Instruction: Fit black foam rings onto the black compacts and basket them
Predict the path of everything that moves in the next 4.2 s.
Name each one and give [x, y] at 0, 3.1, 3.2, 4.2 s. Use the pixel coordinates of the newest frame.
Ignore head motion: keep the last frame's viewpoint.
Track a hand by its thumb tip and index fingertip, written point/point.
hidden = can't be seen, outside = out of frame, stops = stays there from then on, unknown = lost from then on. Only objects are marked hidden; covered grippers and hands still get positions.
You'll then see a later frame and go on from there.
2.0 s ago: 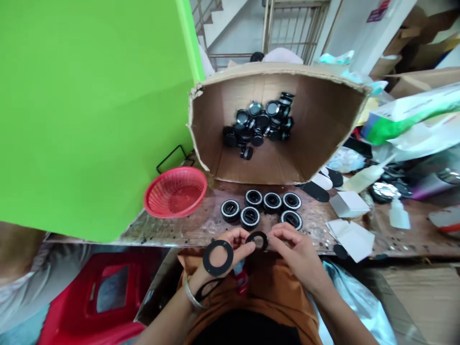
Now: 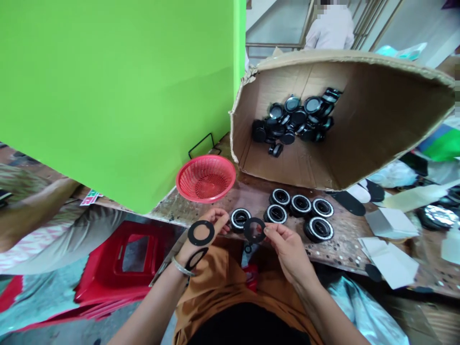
black round compact: [239, 219] [235, 225] [235, 224] [215, 183]
black foam ring: [254, 230] [232, 220] [232, 221] hidden
black foam ring: [196, 258] hidden [199, 248] hidden
right hand: [265, 228]/[263, 230] [227, 206]/[237, 213] [227, 206]/[237, 213] [256, 228]/[252, 226]

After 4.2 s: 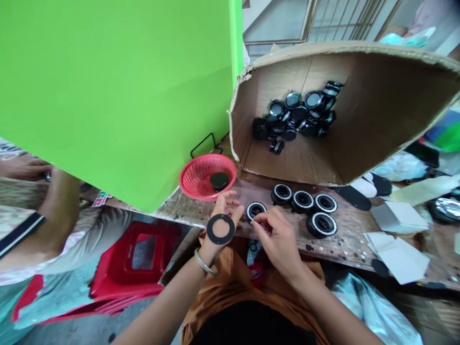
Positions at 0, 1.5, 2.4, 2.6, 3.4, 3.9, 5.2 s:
black round compact: [256, 212] [240, 224] [251, 223] [250, 224] [251, 223] [252, 224] [201, 178]
black foam ring: hidden [285, 225] [252, 220] [251, 220] [251, 220] [252, 220] hidden
right hand: [256, 223]/[252, 221] [296, 227]/[298, 231] [261, 218]/[261, 219] [260, 218]/[261, 219] [260, 218]/[262, 222] [262, 221]/[265, 225] [277, 207]/[274, 203]

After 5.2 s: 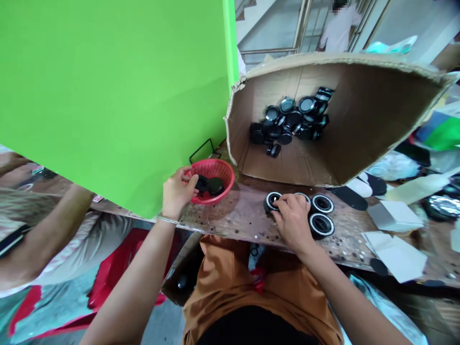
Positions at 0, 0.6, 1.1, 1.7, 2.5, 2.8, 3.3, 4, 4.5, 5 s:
black round compact: [273, 201] [267, 215] [267, 215] [257, 216] [259, 223] [259, 223] stops
black foam ring: hidden [234, 237] [252, 229] [271, 220] [262, 220] stops
left hand: [199, 176]/[196, 171] [248, 194]/[245, 197] [243, 193]/[243, 194] [253, 214]/[252, 215] [253, 218]/[252, 222] [254, 218]/[252, 223] [254, 218]/[252, 222] [254, 219]/[255, 215] [257, 218]/[257, 216] [257, 210]/[253, 218]
right hand: [275, 210]/[272, 206] [245, 239]/[245, 250] [254, 252]/[250, 258] [280, 220]/[281, 224] [269, 217]/[270, 218] [269, 218]/[270, 218] [270, 217]/[271, 219] [274, 220]/[274, 225] [265, 223]/[262, 227] [266, 232]/[261, 231]

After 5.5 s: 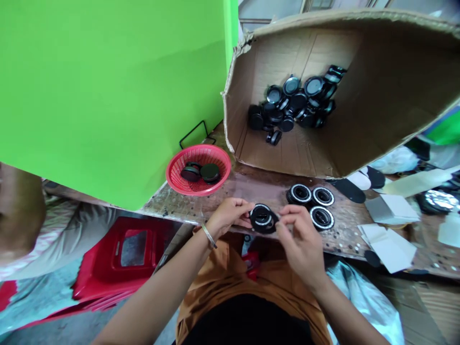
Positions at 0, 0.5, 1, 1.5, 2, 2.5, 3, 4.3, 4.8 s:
black round compact: [262, 218] [261, 217] [261, 217] [260, 217] [261, 217] [260, 219] [210, 167] hidden hidden
black round compact: [299, 196] [299, 196] [299, 196] [299, 196] [299, 196] [299, 196] [299, 196] [269, 189] [265, 190]
black round compact: [322, 197] [322, 197] [322, 197] [322, 197] [322, 197] [322, 197] [322, 197] [292, 188] [289, 190]
black round compact: [321, 218] [321, 218] [321, 218] [321, 218] [321, 218] [321, 218] [321, 218] [296, 207] [291, 210]
black foam ring backing strip: [349, 191] [349, 191] [349, 191] [349, 191] [349, 191] [349, 191] [349, 191] [344, 179] [348, 186]
left hand: [258, 204]/[251, 211] [255, 209]/[251, 213] [255, 208]/[251, 212] [257, 210]/[252, 212] [257, 209]/[253, 210] [259, 206]/[254, 205] [217, 167]/[212, 161] [302, 203]/[298, 181] [299, 212]/[299, 188]
right hand: [278, 224]/[277, 228] [270, 212]/[270, 212] [269, 212]/[269, 212] [270, 211]/[270, 215] [267, 209]/[272, 213] [267, 205]/[270, 211] [317, 220]/[313, 223] [352, 189]/[347, 185] [355, 198]/[357, 196]

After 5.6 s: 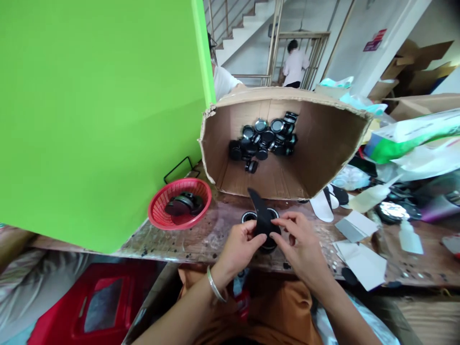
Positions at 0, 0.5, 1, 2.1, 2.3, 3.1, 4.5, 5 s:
black foam ring backing strip: [262, 217] [243, 219] [235, 215] [259, 240] [257, 242] [248, 274] [412, 285] hidden
black foam ring: hidden [247, 243] [234, 249] [234, 245] [235, 254] [223, 256] [317, 274] [260, 245]
black foam ring: hidden hidden hidden [264, 238] [282, 219] [230, 215] [320, 225] [269, 202]
black foam ring: hidden hidden hidden hidden hidden [258, 247] hidden outside
left hand: [274, 237]/[274, 230] [245, 224]/[248, 235] [240, 223]/[238, 230] [261, 239]/[261, 228] [257, 245]/[255, 224] [255, 254]/[246, 227] [357, 277]/[326, 236] [291, 232]/[280, 218]
right hand: [275, 232]/[273, 224] [254, 235]/[249, 238] [242, 252]/[243, 253] [274, 230]/[270, 236] [291, 221]/[285, 220] [262, 238]/[264, 236] [456, 297]/[439, 296] outside

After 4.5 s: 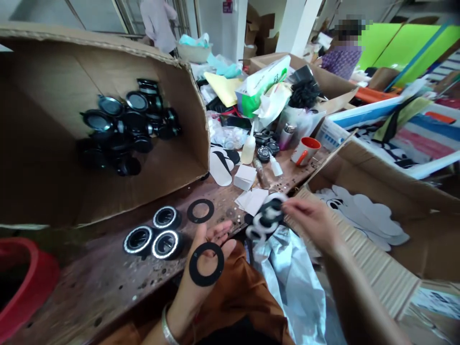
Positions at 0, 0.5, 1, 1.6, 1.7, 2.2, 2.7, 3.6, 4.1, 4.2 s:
black round compact: [166, 244] [166, 244] [166, 244] [166, 244] [166, 244] [166, 244] [174, 249] [161, 270] [163, 275] [165, 275]
black foam ring: [206, 264] [105, 306] [89, 340] [101, 340] [112, 336] [153, 300] [140, 310] [112, 332] [99, 341] [101, 337]
black foam ring: [201, 211] [111, 231] [93, 264] [91, 276] [93, 271] [151, 243] [176, 218] [89, 288] [86, 299] [86, 298]
black foam ring: hidden [303, 192] [163, 282] [163, 275] [169, 262] [197, 235] [210, 230] [167, 266] [154, 278] [152, 279]
left hand: [235, 240]/[214, 214] [157, 249]/[147, 235] [139, 291]/[136, 272] [139, 294]/[129, 279] [143, 288]/[132, 274] [162, 267]/[162, 244] [162, 256]/[181, 234] [135, 283]/[125, 290] [126, 295]/[118, 295] [126, 293]/[118, 292]
right hand: [284, 210]/[281, 213] [316, 195]/[316, 189] [184, 264]/[173, 269] [172, 267]/[181, 270] [178, 259]/[187, 262] [205, 234]/[212, 235] [218, 230]/[226, 230] [174, 256]/[180, 257] [160, 267]/[167, 263] [158, 269]/[168, 266]

